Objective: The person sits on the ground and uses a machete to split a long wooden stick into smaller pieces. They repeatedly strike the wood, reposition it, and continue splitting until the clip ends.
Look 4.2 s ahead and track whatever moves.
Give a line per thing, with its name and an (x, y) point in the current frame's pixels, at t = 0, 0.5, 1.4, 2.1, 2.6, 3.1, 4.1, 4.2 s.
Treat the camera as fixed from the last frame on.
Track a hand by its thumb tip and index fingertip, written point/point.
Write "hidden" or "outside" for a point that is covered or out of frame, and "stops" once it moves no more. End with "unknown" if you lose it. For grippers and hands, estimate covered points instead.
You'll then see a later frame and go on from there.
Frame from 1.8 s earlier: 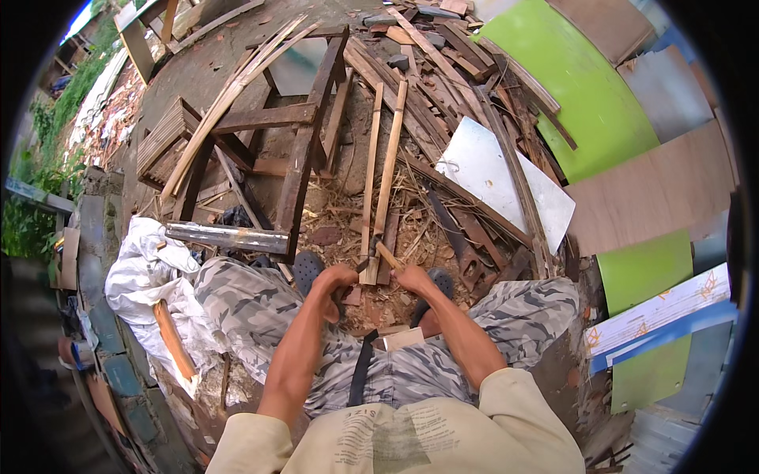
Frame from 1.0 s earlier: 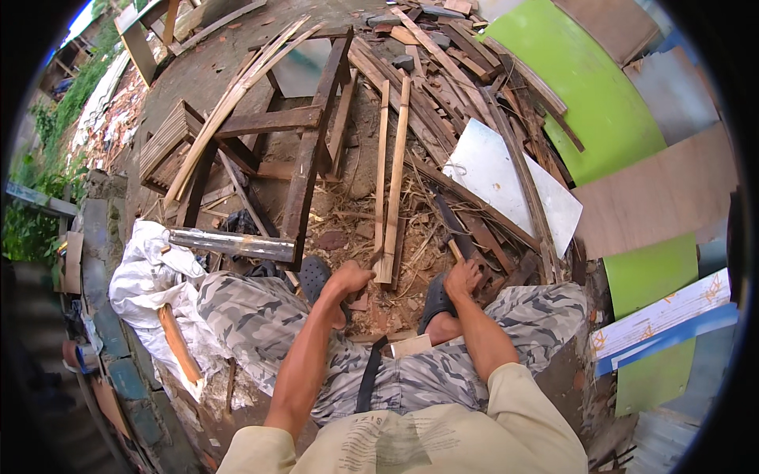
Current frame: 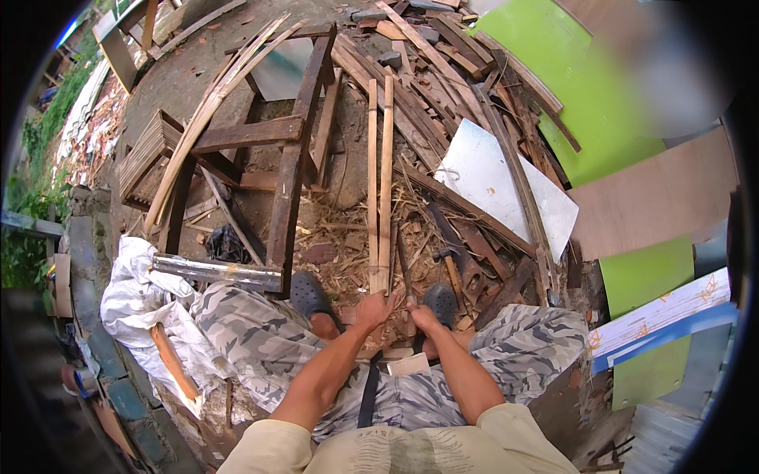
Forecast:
machete: (403, 268) (411, 265) (408, 310) (408, 310) (408, 310) (408, 310) (408, 283) (405, 284)
split bamboo strip: (372, 181) (381, 174) (386, 207) (384, 235) (385, 245) (381, 259) (379, 258) (375, 257)
split bamboo strip: (387, 181) (394, 178) (401, 203) (402, 235) (411, 241) (419, 246) (400, 250) (396, 250)
left hand: (395, 293)/(383, 291) (384, 275)/(365, 274) (383, 266)/(387, 283) (388, 267)/(394, 280) (391, 266)/(396, 284) (393, 270)/(401, 288) (371, 272)/(373, 290) (370, 276)/(370, 292)
right hand: (406, 303)/(407, 315) (406, 311)/(414, 314) (399, 256)/(394, 267) (399, 280)/(400, 288) (409, 274)/(408, 287) (416, 267)/(418, 283) (397, 313)/(408, 316) (396, 316)/(407, 315)

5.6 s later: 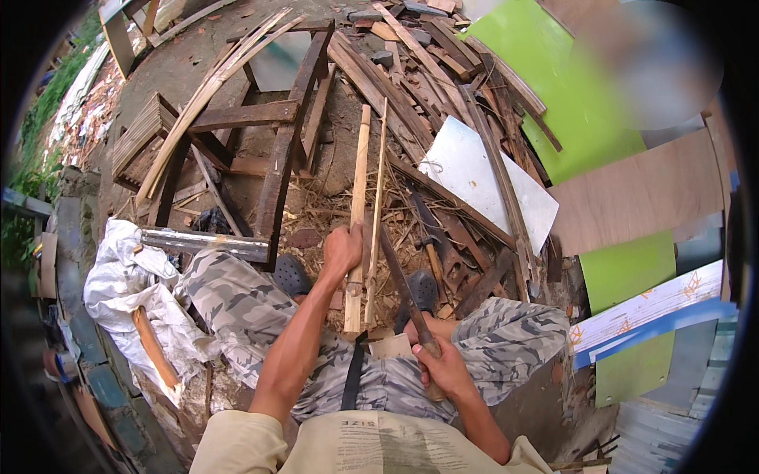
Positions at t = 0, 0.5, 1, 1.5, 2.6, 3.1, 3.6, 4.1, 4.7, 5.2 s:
machete: (407, 302) (429, 315) (436, 275) (397, 272) (431, 243) (400, 233) (408, 236) (433, 230) (529, 223) (603, 274)
split bamboo strip: (357, 213) (367, 179) (368, 176) (353, 149) (348, 132) (369, 207) (395, 210) (407, 210) (483, 202) (572, 251)
split bamboo strip: (377, 213) (348, 246) (371, 153) (336, 182) (353, 152) (327, 188) (327, 188) (335, 181) (379, 181) (514, 195)
left hand: (358, 220)/(350, 238) (366, 190)/(351, 201) (364, 188)/(347, 202) (347, 167)/(325, 177) (348, 145)/(331, 160) (372, 221)/(371, 235) (345, 237)/(331, 232) (304, 261)/(288, 245) (372, 265)/(357, 252) (503, 244)/(483, 226)
right hand: (418, 348)/(423, 348) (474, 352)/(486, 334) (453, 298)/(440, 312) (410, 309)/(390, 324) (430, 268)/(423, 278) (377, 285)/(391, 273) (393, 289)/(418, 272) (411, 285)/(422, 275) (488, 283)/(502, 273) (552, 309)/(563, 305)

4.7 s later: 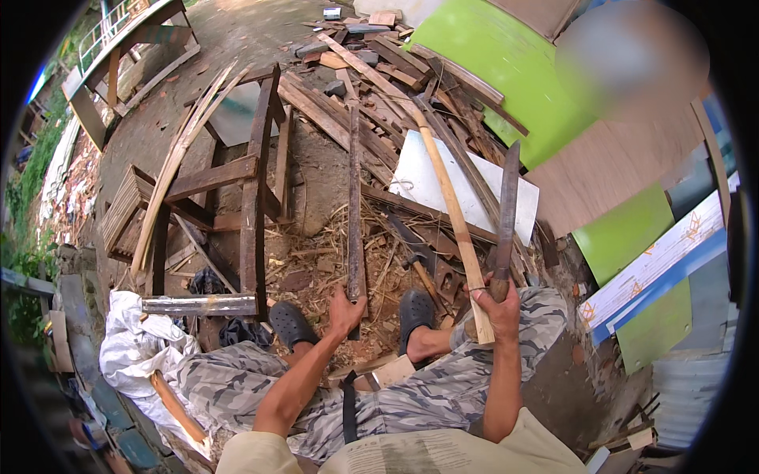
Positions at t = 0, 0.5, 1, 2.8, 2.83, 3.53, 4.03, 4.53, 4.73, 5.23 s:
machete: (506, 223) (596, 254) (514, 234) (436, 241) (435, 240) (402, 259) (376, 265) (378, 270) (372, 278) (348, 292)
split bamboo strip: (454, 213) (556, 239) (475, 226) (248, 192) (248, 191) (230, 193) (208, 242) (210, 226) (216, 212) (215, 230)
split bamboo strip: (355, 213) (491, 196) hidden hidden hidden hidden hidden hidden hidden hidden
left hand: (364, 296)/(349, 285) (490, 247)/(467, 234) (402, 236)/(389, 251) (294, 219)/(296, 209) (287, 218)/(295, 208) (268, 191)/(273, 214) (259, 226)/(260, 247) (270, 223)/(272, 238) (271, 218)/(270, 219) (237, 210)/(248, 236)
right hand: (475, 293)/(488, 279) (546, 303)/(559, 296) (476, 305)/(490, 292) (419, 295)/(427, 289) (418, 295)/(426, 289) (401, 303)/(411, 303) (382, 306)/(396, 300) (385, 311)/(399, 305) (380, 317)/(394, 309) (349, 316)/(359, 311)

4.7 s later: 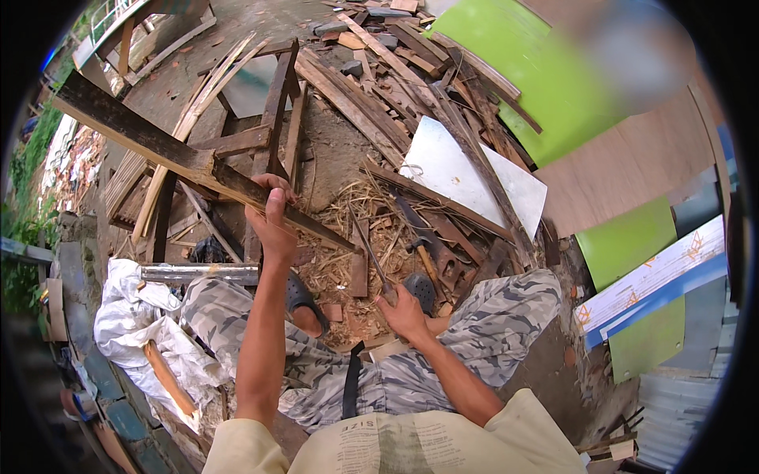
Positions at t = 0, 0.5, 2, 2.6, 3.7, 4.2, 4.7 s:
machete: (372, 257) (347, 270) (354, 266) (340, 255) (347, 258) (308, 235) (354, 259)
split bamboo strip: (223, 179) (220, 197) (204, 202) (208, 192) (244, 165) (224, 170) (213, 182)
left hand: (279, 187)/(277, 189) (244, 179)/(253, 205) (227, 179)/(236, 201) (236, 173)/(246, 192) (282, 158)/(284, 184) (256, 159)/(259, 183) (241, 168)/(245, 192)
right hand: (378, 297)/(392, 289) (347, 294)/(357, 290) (357, 297)/(360, 294) (346, 293)/(354, 292) (348, 286)/(354, 279) (330, 286)/(340, 283) (356, 294)/(357, 303)

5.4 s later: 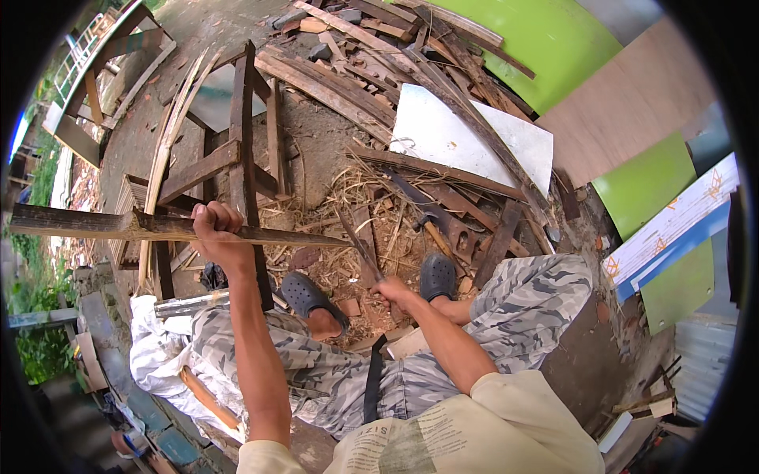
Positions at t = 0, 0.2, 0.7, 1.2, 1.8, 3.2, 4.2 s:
machete: (361, 249) (361, 250) (370, 248) (332, 237) (370, 257) (317, 248) (351, 252)
split bamboo strip: (178, 228) (183, 224) (178, 232) (185, 212) (182, 213) (179, 235) (190, 215)
left hand: (200, 205)/(211, 227) (204, 200)/(215, 221) (196, 207)/(210, 227) (207, 192)/(218, 212) (209, 191)/(220, 212) (195, 211)/(206, 230) (217, 193)/(225, 216)
right hand: (376, 290)/(378, 296) (369, 282)/(376, 282) (388, 277)/(392, 277) (357, 282)/(364, 281) (380, 289)/(386, 292) (344, 280)/(347, 277) (371, 276)/(378, 275)

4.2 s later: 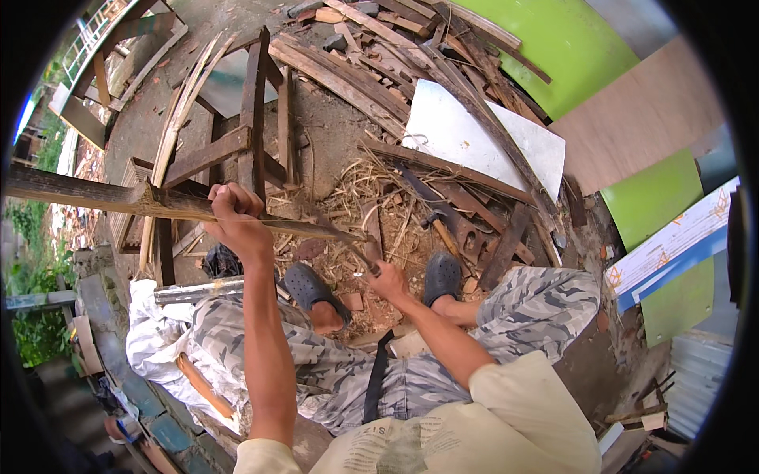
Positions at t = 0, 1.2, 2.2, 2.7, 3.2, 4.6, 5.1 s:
machete: (353, 248) (340, 240) (372, 252) (376, 250) (374, 245) (372, 247) (364, 244)
split bamboo strip: (192, 207) (188, 270) (180, 254) (190, 228) (193, 215) (206, 165) (202, 172)
left hand: (221, 185)/(228, 209) (185, 243)/(200, 261) (200, 224)/(209, 242) (220, 203)/(228, 223) (225, 192)/(240, 217) (245, 156)/(256, 184) (243, 163)/(250, 186)
right hand: (373, 273)/(380, 272) (360, 281)/(363, 284) (393, 289)/(398, 287) (380, 281)/(386, 285) (378, 278)/(389, 273) (384, 279)/(393, 273) (369, 278)/(383, 288)

